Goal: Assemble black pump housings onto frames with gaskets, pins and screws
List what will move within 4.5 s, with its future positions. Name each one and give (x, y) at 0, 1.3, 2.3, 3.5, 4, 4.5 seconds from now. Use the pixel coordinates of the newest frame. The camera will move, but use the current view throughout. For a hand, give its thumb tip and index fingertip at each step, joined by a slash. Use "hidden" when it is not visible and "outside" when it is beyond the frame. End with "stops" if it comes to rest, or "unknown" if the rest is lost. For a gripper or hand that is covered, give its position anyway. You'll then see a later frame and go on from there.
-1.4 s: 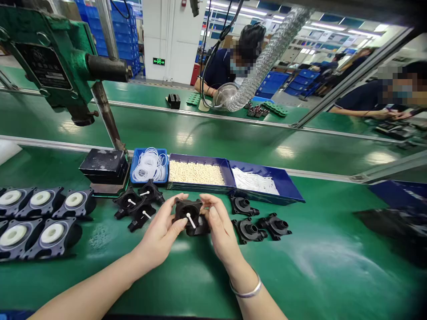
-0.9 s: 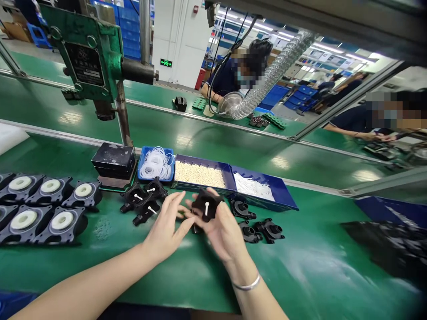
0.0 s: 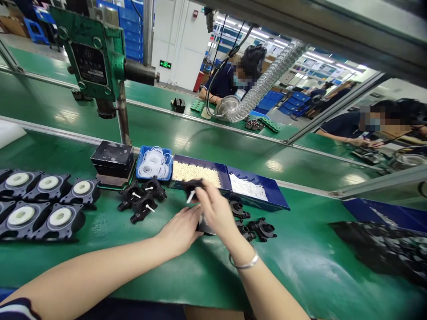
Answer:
black pump housing: (193, 188) (161, 212) stops
black pump housing: (246, 233) (246, 233) (246, 233) (246, 233) (224, 262) (190, 238)
white plastic pin: hidden hidden (206, 235) (213, 244) (243, 260) (222, 235)
left hand: (200, 234)/(205, 213) (194, 177)/(188, 174) (203, 235)/(201, 232) (207, 264)/(212, 232) (216, 301)/(220, 235) (206, 251)/(200, 227)
right hand: (198, 191)/(194, 182) (255, 164)/(248, 168) (210, 242)/(205, 247) (221, 243)/(216, 249) (242, 261)/(239, 271) (226, 241)/(219, 244)

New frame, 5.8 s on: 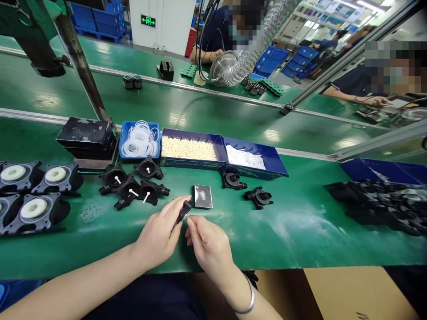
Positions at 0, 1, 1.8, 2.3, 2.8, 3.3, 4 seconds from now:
black pump housing: (182, 214) (161, 179) (161, 174) stops
white plastic pin: (187, 217) (161, 179) (159, 173) stops
white plastic pin: hidden hidden hidden hidden (240, 154) (196, 208) (188, 211)
left hand: (179, 221)/(191, 199) (188, 227)/(191, 221) (176, 156)/(178, 155) (192, 138)/(191, 148) (194, 214)/(195, 214) (189, 209)/(191, 211) (187, 206)/(182, 215)
right hand: (190, 222)/(185, 232) (171, 167)/(167, 163) (231, 154)/(233, 158) (230, 148)/(235, 158) (241, 143)/(233, 146) (199, 211)/(198, 218) (194, 219)/(188, 222)

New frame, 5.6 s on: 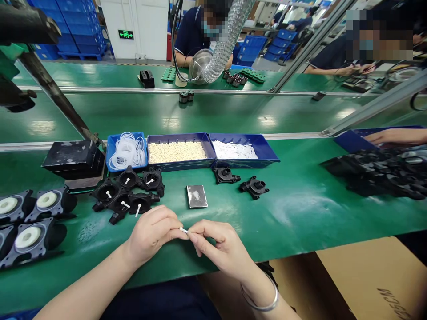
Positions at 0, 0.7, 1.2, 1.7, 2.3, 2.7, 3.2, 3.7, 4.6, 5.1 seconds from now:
black pump housing: (225, 175) (224, 172) (195, 239) (174, 221) (174, 218) (176, 215) (170, 215) (178, 221) (188, 200) (175, 196)
white plastic pin: (184, 231) (232, 167) (191, 235) (176, 221) (164, 226) (167, 226) (165, 222) (169, 235) (166, 213) (165, 203)
left hand: (187, 235)/(184, 231) (190, 250)/(188, 208) (198, 263)/(191, 205) (186, 232)/(181, 210) (178, 228)/(181, 203) (172, 226)/(183, 206) (170, 225)/(178, 205) (186, 232)/(184, 199) (179, 229)/(184, 209) (191, 245)/(197, 213)
right hand: (189, 234)/(191, 246) (225, 176)/(221, 180) (215, 224)/(216, 236) (198, 218)/(193, 222) (181, 227)/(183, 239) (182, 227)/(189, 247) (181, 226)/(181, 241) (199, 215)/(194, 207) (202, 203)/(192, 189) (189, 186)/(183, 181)

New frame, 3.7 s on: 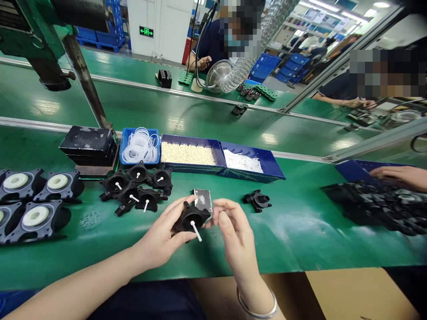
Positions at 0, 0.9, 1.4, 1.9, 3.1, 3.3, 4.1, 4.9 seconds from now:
black pump housing: (191, 220) (208, 200) (199, 194) (180, 179) stops
white plastic pin: (196, 231) (200, 208) (202, 198) (189, 175) stops
white plastic pin: hidden hidden hidden hidden hidden (238, 148) (200, 213) (195, 211)
left hand: (194, 232)/(196, 200) (185, 228)/(192, 209) (195, 245)/(203, 215) (193, 262)/(208, 248) (177, 154)/(179, 156) (178, 153)/(180, 156) (185, 257)/(185, 257) (188, 232)/(189, 229)
right hand: (211, 217)/(205, 208) (210, 206)/(205, 191) (200, 188)/(194, 182) (195, 174)/(197, 184) (229, 149)/(233, 157) (233, 145)/(238, 155) (197, 204)/(200, 210) (195, 210)/(190, 209)

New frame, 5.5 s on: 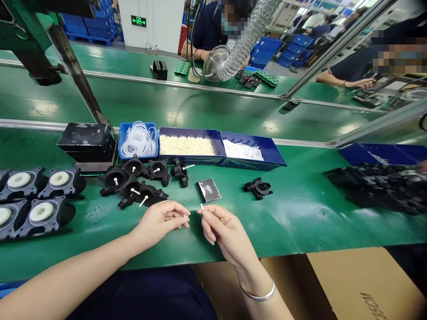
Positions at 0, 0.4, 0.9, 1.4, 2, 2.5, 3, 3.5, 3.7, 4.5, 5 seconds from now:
black pump housing: (258, 188) (258, 188) (258, 188) (258, 188) (258, 188) (245, 195) (184, 222) (181, 220) (181, 211) (184, 209) (185, 207)
white plastic pin: (202, 207) (203, 218) (192, 221) (183, 219) (184, 225) (256, 188) (184, 244) (201, 219) (190, 219) (189, 214) (188, 213)
left hand: (190, 219)/(189, 217) (190, 222)/(187, 221) (187, 220)/(179, 220) (181, 216)/(177, 220) (191, 234)/(187, 222) (196, 255)/(199, 217) (193, 248)/(196, 208) (180, 208)/(187, 192) (174, 197)/(189, 193) (175, 197)/(189, 193) (181, 206)/(189, 191)
right hand: (204, 212)/(199, 213) (206, 215)/(205, 215) (199, 220)/(200, 223) (189, 226)/(186, 224) (191, 226)/(190, 233) (256, 194)/(252, 194) (186, 250)/(181, 253) (204, 227)/(198, 226) (193, 227)/(187, 226) (196, 220)/(188, 220) (196, 221)/(189, 219)

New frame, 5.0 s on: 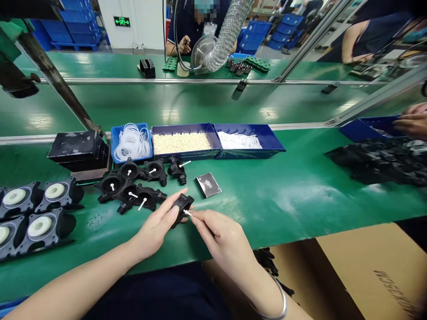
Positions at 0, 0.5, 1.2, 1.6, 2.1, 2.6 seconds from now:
black pump housing: (181, 207) (178, 204) (185, 211) (195, 209) (210, 182) (186, 197)
white plastic pin: (187, 212) (184, 212) (190, 214) (195, 214) (190, 206) (187, 199)
left hand: (178, 206)/(187, 190) (178, 213)/(182, 190) (175, 203)/(189, 194) (181, 208)/(183, 190) (190, 226)/(198, 218) (196, 241)/(201, 239)
right hand: (196, 220)/(189, 219) (193, 220)/(183, 216) (204, 214)/(198, 196) (210, 204)/(199, 185) (215, 188)/(205, 173) (192, 192)/(189, 185)

